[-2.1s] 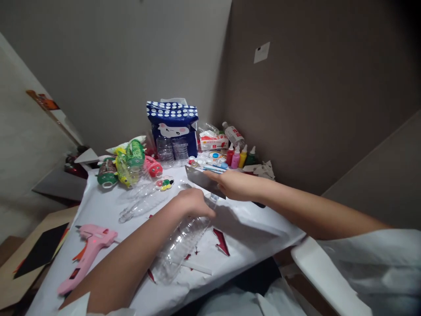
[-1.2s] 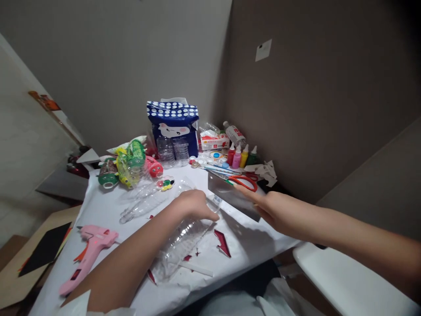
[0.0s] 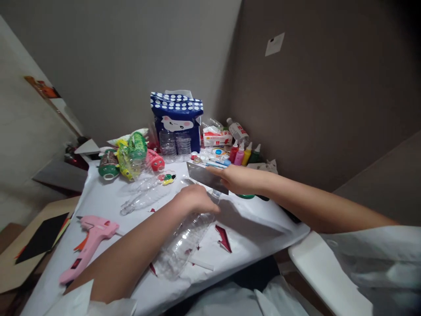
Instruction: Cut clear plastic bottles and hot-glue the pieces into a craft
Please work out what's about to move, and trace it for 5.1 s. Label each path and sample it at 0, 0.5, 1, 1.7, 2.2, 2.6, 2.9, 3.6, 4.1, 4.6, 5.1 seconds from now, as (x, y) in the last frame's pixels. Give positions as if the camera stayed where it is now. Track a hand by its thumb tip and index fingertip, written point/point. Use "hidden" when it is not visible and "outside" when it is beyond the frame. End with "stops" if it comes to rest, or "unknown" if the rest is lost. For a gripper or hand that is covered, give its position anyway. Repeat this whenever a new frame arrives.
cleaver with black handle: (209, 178) (232, 190) (235, 191) (217, 178) (235, 190) (220, 182) (212, 178) (231, 190) (221, 184) (215, 177) (224, 180)
clear plastic bottle: (186, 237) (185, 236) (185, 234) (186, 233) (187, 236) (188, 234) (191, 236) (190, 235) (190, 232) (185, 236) (181, 195)
left hand: (220, 212)/(205, 208) (222, 212)/(204, 206) (221, 213)/(205, 207) (222, 214)/(206, 208) (223, 212)/(208, 205) (221, 211)/(208, 208) (222, 212)/(207, 206) (224, 211)/(207, 205) (222, 209)/(207, 209) (221, 208)/(204, 206) (209, 171)/(190, 172)
right hand: (226, 183)/(208, 168) (253, 198)/(231, 178) (254, 200)/(234, 177) (233, 185)/(217, 168) (257, 199)/(235, 178) (235, 186)/(215, 170) (226, 184)/(208, 167) (255, 205)/(234, 180) (238, 193)/(220, 172) (233, 180)/(216, 163) (244, 199)/(228, 184)

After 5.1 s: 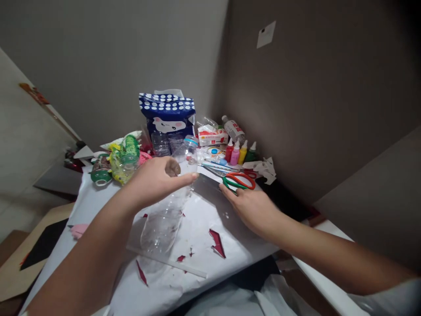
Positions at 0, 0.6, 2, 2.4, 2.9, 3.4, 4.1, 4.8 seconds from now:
cleaver with black handle: (216, 183) (225, 202) stops
green and orange scissors: (233, 178) hidden (236, 161) (235, 182) (227, 181) (232, 177) (245, 181) (255, 196)
clear plastic bottle: (168, 202) (185, 213) (148, 189) (150, 188) (161, 192) (166, 195) (172, 204) (180, 220)
left hand: (196, 176)/(179, 177) (217, 207)/(203, 186) (176, 157)/(161, 147) (177, 156)/(163, 148) (185, 164)/(175, 156) (192, 173)/(184, 159) (200, 185)/(197, 172) (215, 200)/(210, 193)
right hand: (238, 201)/(221, 186) (218, 170)/(215, 165) (245, 173)/(244, 168) (230, 200)/(227, 185) (218, 199)/(224, 182) (218, 187)/(227, 174) (232, 191)/(248, 188) (239, 209)/(258, 209)

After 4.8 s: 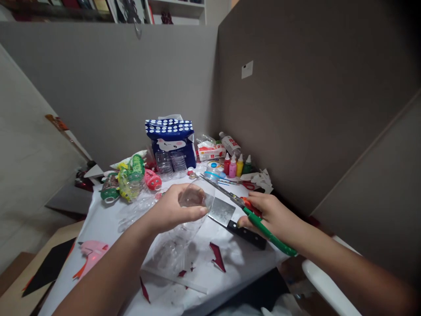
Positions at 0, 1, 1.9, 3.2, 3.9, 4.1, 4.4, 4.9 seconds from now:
green and orange scissors: (245, 207) (245, 190) hidden (237, 197) (242, 193) (246, 195) (248, 189) (239, 192)
clear plastic bottle: (179, 230) (183, 265) (171, 220) (178, 214) (183, 211) (184, 212) (180, 207) (168, 200)
left hand: (208, 211)/(205, 205) (208, 236)/(230, 244) (181, 209)/(188, 185) (196, 192)/(182, 174) (200, 197)/(190, 179) (201, 202)/(195, 183) (193, 205)/(193, 184) (167, 202)/(183, 180)
right hand: (233, 220)/(253, 220) (228, 209)/(235, 220) unknown

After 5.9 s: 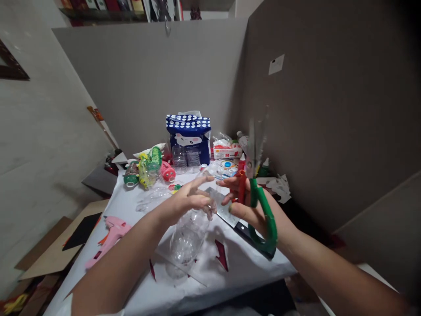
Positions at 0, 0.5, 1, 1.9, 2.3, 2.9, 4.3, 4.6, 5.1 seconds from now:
green and orange scissors: (254, 183) (249, 172) (250, 173) (243, 201) (244, 201) (246, 204) (250, 208) stops
clear plastic bottle: (191, 230) (205, 222) (203, 221) (173, 193) (172, 199) (175, 207) stops
left hand: (211, 202)/(219, 180) (225, 207)/(227, 196) (221, 205)/(217, 203) (184, 170)/(186, 180) (183, 177)/(185, 188) (190, 184)/(190, 190) (192, 187)/(191, 193) stops
right hand: (224, 206)/(225, 184) (233, 184)/(237, 180) (232, 184)/(235, 179) (246, 229)/(242, 212) (247, 229)/(239, 203) (248, 233)/(241, 205) (257, 243)/(241, 205) (250, 237)/(242, 202) (250, 238)/(242, 197)

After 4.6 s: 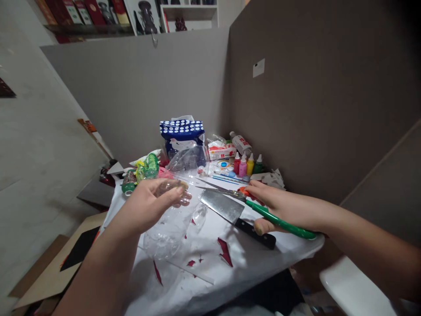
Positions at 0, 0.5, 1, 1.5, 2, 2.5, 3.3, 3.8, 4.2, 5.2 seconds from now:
green and orange scissors: (247, 201) (247, 201) (246, 202) (243, 206) (241, 211) (234, 212) (234, 210) (232, 210) stops
clear plastic bottle: (174, 211) (174, 210) (176, 208) (175, 213) (171, 217) (174, 224) (174, 222) (177, 227) (177, 227) (180, 232)
left hand: (187, 188)/(187, 195) (187, 188)/(186, 194) (189, 190)/(191, 194) (189, 189)/(190, 195) (193, 192)/(192, 189) (197, 198)/(194, 200) (197, 197)/(196, 203) (202, 200)/(203, 204) (200, 198)/(200, 204) (204, 204)/(208, 212)
right hand: (248, 229)/(239, 198) (247, 230)/(238, 194) (239, 218)/(251, 208) (233, 218)/(253, 213) (232, 224)/(252, 222) (229, 231)/(236, 219) (224, 223)/(245, 222) (225, 224)/(232, 219) (219, 218)/(238, 216) (220, 223)/(232, 221)

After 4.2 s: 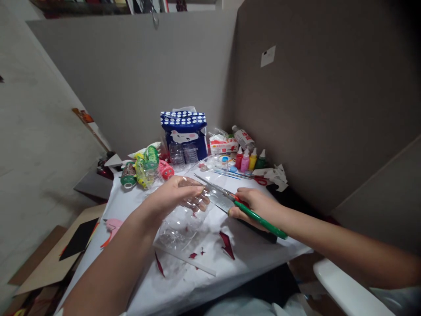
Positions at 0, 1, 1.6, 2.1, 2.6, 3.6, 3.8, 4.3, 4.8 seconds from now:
green and orange scissors: (236, 202) (235, 204) (242, 213) (240, 212) (245, 217) (248, 226) (247, 215) (241, 194) (231, 137)
clear plastic bottle: (183, 219) (186, 225) (191, 231) (193, 232) (198, 234) (206, 240) (204, 234) (212, 235) (217, 177)
left hand: (207, 191)/(205, 197) (210, 197)/(214, 205) (218, 202)/(218, 210) (219, 205)/(220, 212) (223, 207)/(225, 214) (229, 209)/(233, 217) (225, 200)/(228, 209) (236, 202)/(234, 209) (202, 187)/(226, 198)
right hand: (224, 211)/(243, 210) (225, 217)/(236, 215) (231, 224)/(249, 227) (233, 227)/(244, 226) (235, 226)/(256, 233) (237, 223)/(264, 253) (235, 210)/(254, 239) (229, 214)/(243, 209) (216, 148)/(225, 153)

